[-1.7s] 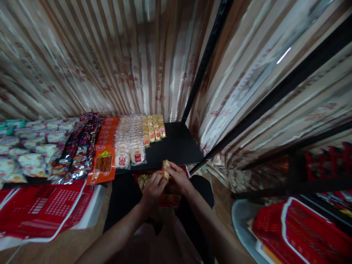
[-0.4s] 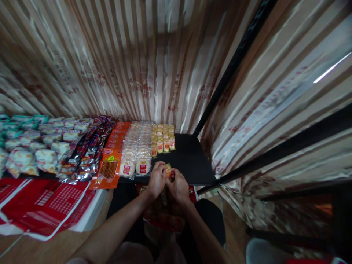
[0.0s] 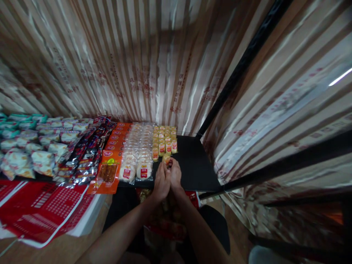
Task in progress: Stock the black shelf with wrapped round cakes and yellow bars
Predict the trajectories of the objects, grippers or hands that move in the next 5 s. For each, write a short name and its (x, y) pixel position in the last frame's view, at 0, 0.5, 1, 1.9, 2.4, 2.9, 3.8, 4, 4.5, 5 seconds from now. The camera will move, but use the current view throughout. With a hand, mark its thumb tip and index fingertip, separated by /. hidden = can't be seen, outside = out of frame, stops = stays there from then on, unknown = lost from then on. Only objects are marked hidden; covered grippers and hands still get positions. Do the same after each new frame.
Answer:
yellow wrapped bar: (167, 159) (163, 153) stops
yellow wrapped bar: hidden hidden hidden hidden hidden hidden (177, 180) (175, 168) (172, 153) (170, 151)
left hand: (167, 171)/(164, 163) (165, 163)/(163, 157) (164, 164)/(163, 158) (167, 184)/(172, 181) unknown
right hand: (166, 164)/(168, 160) (164, 160)/(166, 153) (164, 160)/(165, 152) (176, 181)/(175, 176) (175, 226)/(175, 221) (174, 217)/(173, 213) (175, 186)/(178, 176) (175, 173)/(178, 165) (172, 159)/(174, 153) (170, 158)/(173, 151)

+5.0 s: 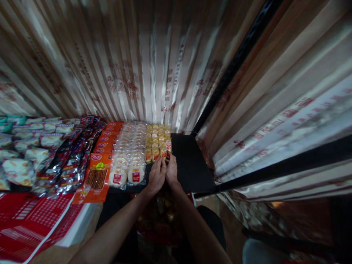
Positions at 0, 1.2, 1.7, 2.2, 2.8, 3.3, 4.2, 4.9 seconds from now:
yellow wrapped bar: hidden hidden hidden hidden (160, 206) (163, 200) (173, 159) (170, 150)
left hand: (163, 166)/(164, 158) (161, 189)/(165, 190) unknown
right hand: (164, 159)/(167, 151) (166, 181)/(166, 176) (171, 217)/(168, 213) (169, 211)/(169, 212) (167, 207)/(164, 197) (167, 207)/(166, 189) (173, 162)/(176, 157) (170, 154)/(172, 152)

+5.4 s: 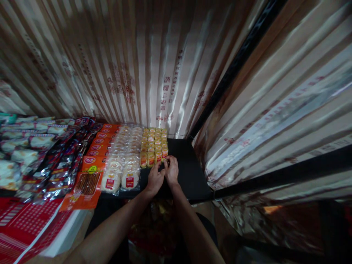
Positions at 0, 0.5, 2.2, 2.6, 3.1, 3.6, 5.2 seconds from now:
yellow wrapped bar: hidden hidden (158, 207) (157, 185) (148, 167) (145, 164) (145, 165)
left hand: (163, 171)/(162, 162) (159, 180)/(162, 176) (154, 209)/(158, 202) (155, 203)/(154, 187) (150, 188)/(149, 176) (150, 183)/(148, 173) (136, 223)/(140, 217)
right hand: (166, 161)/(165, 160) (165, 170)/(165, 166) (162, 220)/(158, 214) (157, 191)/(157, 184) (148, 173)/(150, 167) (147, 173)/(148, 168) (144, 226)/(141, 222)

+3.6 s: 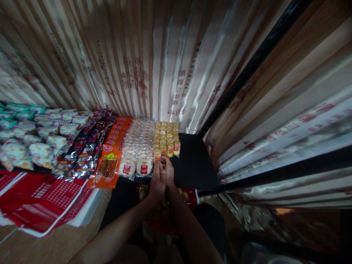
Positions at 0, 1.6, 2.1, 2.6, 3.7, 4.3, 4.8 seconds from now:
yellow wrapped bar: hidden hidden hidden hidden (169, 169) (165, 155) (165, 155)
left hand: (163, 171)/(161, 163) (148, 206)/(151, 202) (151, 207)/(154, 205) unknown
right hand: (160, 163)/(160, 159) (155, 210)/(153, 207) (156, 203)/(150, 197) (168, 202)/(160, 195) (166, 175)/(171, 166) (167, 164)/(169, 154) (167, 165)/(165, 159)

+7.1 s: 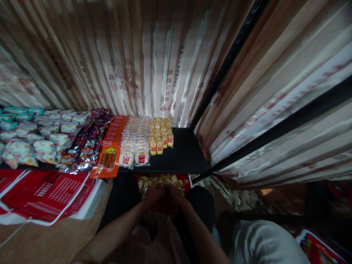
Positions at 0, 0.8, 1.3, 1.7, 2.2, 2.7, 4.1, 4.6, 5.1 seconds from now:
yellow wrapped bar: hidden (167, 165) (169, 157) (169, 151) (167, 146) stops
yellow wrapped bar: hidden hidden hidden hidden hidden hidden hidden (157, 185) (164, 178)
left hand: (160, 188)/(164, 188) (164, 166)/(164, 158) (166, 158)/(166, 150) (168, 156)/(168, 152) (168, 154)/(169, 150) (167, 155)/(168, 151) (148, 197)/(147, 197) (151, 183)/(156, 181) (159, 177)/(166, 174)
right hand: (166, 193)/(164, 190) (169, 171)/(169, 164) (170, 162)/(172, 154) (170, 154)/(172, 147) (170, 152)/(170, 145) (170, 154)/(168, 146) unknown

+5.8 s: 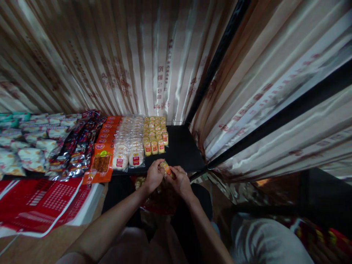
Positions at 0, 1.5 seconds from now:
yellow wrapped bar: (165, 168) (167, 143)
left hand: (161, 168)/(164, 160) (164, 156)/(168, 148)
right hand: (167, 174)/(167, 167) (169, 149)/(168, 142)

